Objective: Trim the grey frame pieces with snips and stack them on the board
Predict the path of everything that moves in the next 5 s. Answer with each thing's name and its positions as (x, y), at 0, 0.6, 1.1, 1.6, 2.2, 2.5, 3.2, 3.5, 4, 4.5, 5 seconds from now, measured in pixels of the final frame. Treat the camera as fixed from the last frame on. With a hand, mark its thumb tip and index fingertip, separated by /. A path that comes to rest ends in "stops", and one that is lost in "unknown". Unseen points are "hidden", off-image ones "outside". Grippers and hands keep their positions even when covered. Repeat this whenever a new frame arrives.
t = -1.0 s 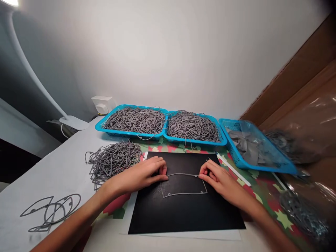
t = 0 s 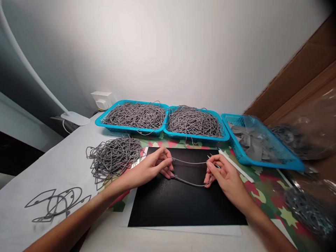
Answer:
grey rubber frame piece: (189, 172) (187, 181) (191, 179) (197, 181) (190, 179) (189, 178) (189, 177) (193, 160) (192, 185) (191, 180) (190, 175)
left hand: (176, 159)/(170, 162) (175, 166)/(165, 171) (188, 168)/(187, 166) (198, 177)/(196, 179) (182, 170)/(182, 164) (176, 168)/(171, 170) (175, 166)/(171, 169) (173, 169)/(172, 168) (180, 170)/(177, 170) (178, 166)/(179, 167) (177, 163)/(172, 168)
right hand: (207, 161)/(209, 165) (203, 167)/(205, 172) (203, 168)/(204, 173) (202, 172)/(199, 175) (204, 171)/(203, 173) (207, 170)/(205, 172) (208, 166)/(205, 163) (218, 173)/(215, 171) (208, 175)/(213, 177) (209, 173)/(210, 174) (206, 165)/(207, 165)

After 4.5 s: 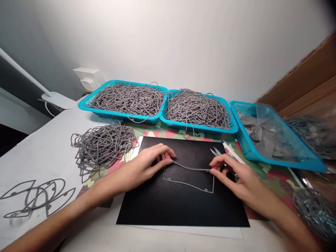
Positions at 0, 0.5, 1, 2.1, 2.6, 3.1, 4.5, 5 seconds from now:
grey rubber frame piece: (189, 176) (188, 171) (187, 174) (190, 175) (189, 172) (191, 168) (187, 178) (196, 182)
left hand: (174, 161)/(175, 161) (173, 157)/(167, 161) (179, 164)/(177, 159) (171, 161)/(168, 161) (172, 159)/(171, 162) (170, 153)/(169, 154) (168, 165)/(171, 164) (195, 182)/(196, 178)
right hand: (211, 169)/(210, 170) (208, 161)/(208, 159) (204, 164)/(203, 168) (205, 164)/(205, 165) (210, 162)/(209, 162) (214, 160)/(214, 160) (209, 167)/(206, 164) (199, 174)/(195, 175)

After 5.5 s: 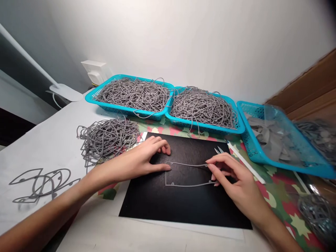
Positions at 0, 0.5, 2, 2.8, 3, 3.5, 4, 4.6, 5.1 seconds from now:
grey rubber frame piece: (190, 175) (191, 174) (199, 164) (197, 158) (197, 155) (200, 156) (205, 162) (200, 156) (202, 154)
left hand: (173, 168)/(169, 157) (173, 161)/(170, 164) (180, 147)/(172, 153) (181, 149)/(175, 153) (180, 143)/(174, 151) (182, 145)/(176, 152) (183, 145)/(181, 154) (182, 142)/(177, 153) (181, 145)/(177, 151)
right hand: (210, 165)/(206, 166) (213, 163)/(211, 163) (229, 154)/(224, 156) (224, 158)/(219, 157) (224, 156)/(222, 158) (231, 153)/(228, 156) (235, 152)/(234, 157) (233, 154)/(230, 155) (233, 153)/(232, 153)

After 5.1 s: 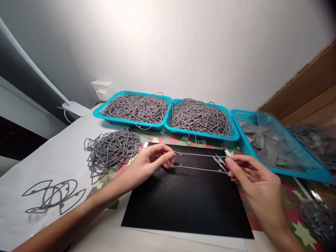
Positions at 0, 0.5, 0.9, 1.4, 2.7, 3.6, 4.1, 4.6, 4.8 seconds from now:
grey rubber frame piece: (200, 162) (200, 167) (200, 164) (199, 165) (192, 170) stops
grey rubber frame piece: hidden hidden hidden hidden hidden (89, 128) (96, 81) (206, 160) (204, 176)
red-handled snips: (223, 164) (223, 164) (223, 164) (223, 164) (223, 164) (223, 164) (234, 156) (256, 181) (245, 191)
left hand: (178, 153)/(176, 160) (175, 155)/(174, 163) (174, 153)/(172, 161) (173, 150)/(168, 161) (137, 141)/(125, 143) (93, 105)/(99, 114) (55, 25)/(71, 43) (233, 116)/(240, 133) (199, 145)/(196, 155)
right hand: (227, 160)/(228, 160) (233, 162)/(230, 162) (234, 159)/(228, 161) (234, 163)/(229, 164) (218, 162)/(217, 159) (221, 161)/(219, 161) (231, 162)/(230, 169) (226, 180)/(214, 174) (211, 183)/(202, 192)

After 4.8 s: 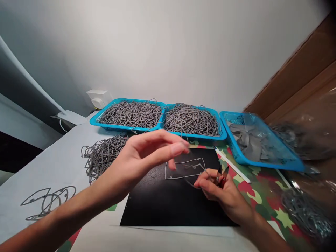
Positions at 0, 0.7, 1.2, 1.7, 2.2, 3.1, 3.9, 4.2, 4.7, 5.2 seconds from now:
grey rubber frame piece: (192, 172) (184, 202) (182, 205) (181, 222) (183, 204) (184, 201) (191, 192) (183, 189) stops
red-handled snips: (220, 178) (229, 197) (202, 223) (216, 198) (215, 181) (217, 183) (225, 183) (226, 185) (218, 196) (213, 190)
left hand: (184, 144)/(183, 153) (155, 190)/(155, 193) (162, 190)/(156, 193) (165, 199)/(156, 203) (166, 191)/(158, 193) (164, 187)/(158, 192) (193, 204)/(188, 205) (194, 202)/(198, 207) (197, 203)/(199, 202) (196, 197)/(200, 201)
right hand: (199, 178)/(194, 188) (213, 198)/(215, 200) (209, 219)/(202, 231) (211, 200)/(216, 216) (206, 182)/(210, 187) (206, 183)/(207, 182) (212, 179)/(220, 186) (212, 181)/(220, 188) (200, 199)/(201, 211) (196, 196)/(202, 207)

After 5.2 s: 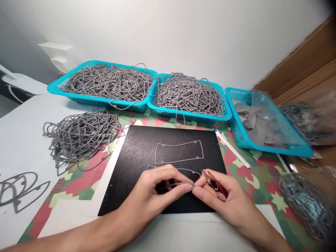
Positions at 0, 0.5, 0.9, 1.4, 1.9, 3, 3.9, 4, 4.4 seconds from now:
grey rubber frame piece: (174, 178) (176, 180) (177, 179) (177, 178) (177, 177) (178, 177) (182, 176) (182, 176) (184, 183)
red-handled snips: (214, 183) (215, 182) (203, 181) (202, 181) (202, 180) (205, 181) (209, 181) (211, 181) (216, 196)
left hand: (190, 186)/(194, 190) (190, 178)/(191, 186) (188, 178)/(190, 186) (188, 178)/(190, 186) (188, 177)/(190, 185) (189, 176)/(189, 184) (189, 178)/(189, 186) (188, 177)/(189, 186) (186, 205)/(187, 189)
right hand: (191, 185)/(196, 195) (204, 184)/(199, 166) (207, 183)/(197, 167) (205, 183)/(194, 168) (205, 181)/(196, 169) (206, 181)/(200, 164) (207, 181)/(202, 162) (206, 182)/(202, 164) (198, 193)/(198, 200)

